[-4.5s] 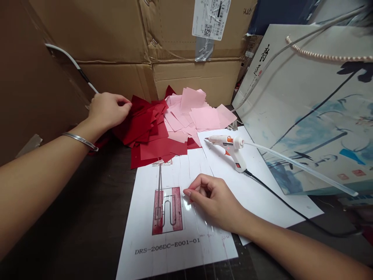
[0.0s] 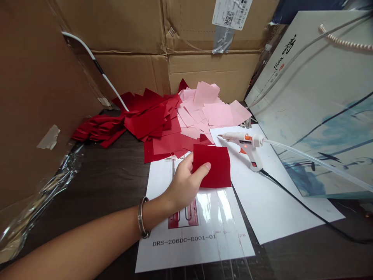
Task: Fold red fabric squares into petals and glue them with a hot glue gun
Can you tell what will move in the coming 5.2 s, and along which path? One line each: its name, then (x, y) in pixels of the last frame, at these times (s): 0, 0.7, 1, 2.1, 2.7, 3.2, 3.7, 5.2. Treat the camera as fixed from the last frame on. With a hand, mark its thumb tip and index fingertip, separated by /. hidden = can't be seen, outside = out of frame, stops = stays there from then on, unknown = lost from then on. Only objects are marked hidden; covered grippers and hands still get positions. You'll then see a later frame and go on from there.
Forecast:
red fabric square: (212, 166) (205, 160) (201, 156) (204, 151) (204, 154) (200, 161) (201, 170) (206, 171)
left hand: (210, 162)/(213, 164) (202, 158)/(207, 150) (197, 153)/(199, 146) (194, 145)/(196, 147) (200, 153)/(202, 146) (197, 153)/(198, 141) (200, 162)/(201, 150) (204, 174)/(206, 169)

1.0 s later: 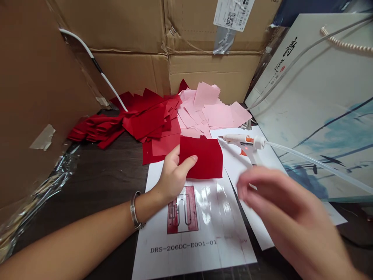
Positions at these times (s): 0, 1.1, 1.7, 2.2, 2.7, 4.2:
red fabric square: (201, 158) (204, 153) (205, 156) (201, 163) (202, 173) (206, 173)
left hand: (197, 155)/(200, 147) (194, 147)/(197, 148) (201, 155)/(203, 147) (197, 155)/(198, 142) (200, 164)/(201, 151) (204, 176)/(207, 172)

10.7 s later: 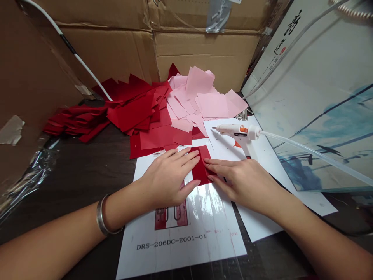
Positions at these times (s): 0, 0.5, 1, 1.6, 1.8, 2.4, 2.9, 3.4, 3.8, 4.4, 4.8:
right hand: (214, 175)/(205, 168) (214, 175)/(204, 169) (215, 173)/(203, 170) (220, 170)/(210, 168) (217, 172)/(207, 170) (217, 173)/(208, 170) (224, 168)/(212, 164) (214, 173)/(205, 167) (214, 174)/(203, 166) (211, 182)/(192, 174) (217, 186)/(198, 178)

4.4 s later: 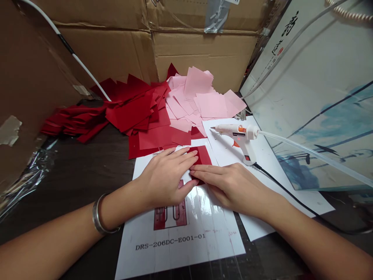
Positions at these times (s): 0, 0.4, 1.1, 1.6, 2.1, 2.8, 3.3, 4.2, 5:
white hot glue gun: (239, 135) (239, 135) (239, 135) (239, 135) (239, 135) (239, 135) (239, 135) (239, 122) (239, 140)
left hand: (196, 182)/(198, 159) (194, 182)/(199, 158) (188, 179)/(198, 161) (195, 181)/(199, 160) (202, 187)/(206, 164) (188, 169)/(196, 150) (192, 171)/(199, 159) (201, 182)/(199, 158) (200, 181)/(201, 155)
right hand: (210, 182)/(191, 173) (216, 186)/(197, 178) (220, 199)/(207, 202) (212, 184)/(193, 182) (212, 186)/(191, 186) (215, 186)/(192, 187) (212, 196)/(207, 202) (235, 129)/(235, 142) (235, 145)/(241, 158)

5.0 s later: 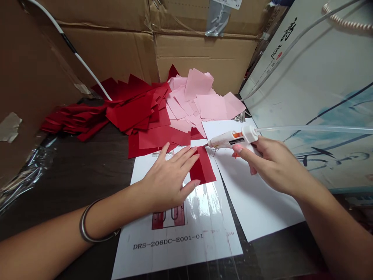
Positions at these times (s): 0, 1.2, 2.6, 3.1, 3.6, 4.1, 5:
white hot glue gun: (238, 141) (235, 142) (240, 147) (252, 160) (250, 161) (249, 162) (243, 157)
right hand: (234, 146)/(240, 159) (232, 148)/(239, 160) (234, 156)/(258, 172) (251, 169)/(276, 180) unknown

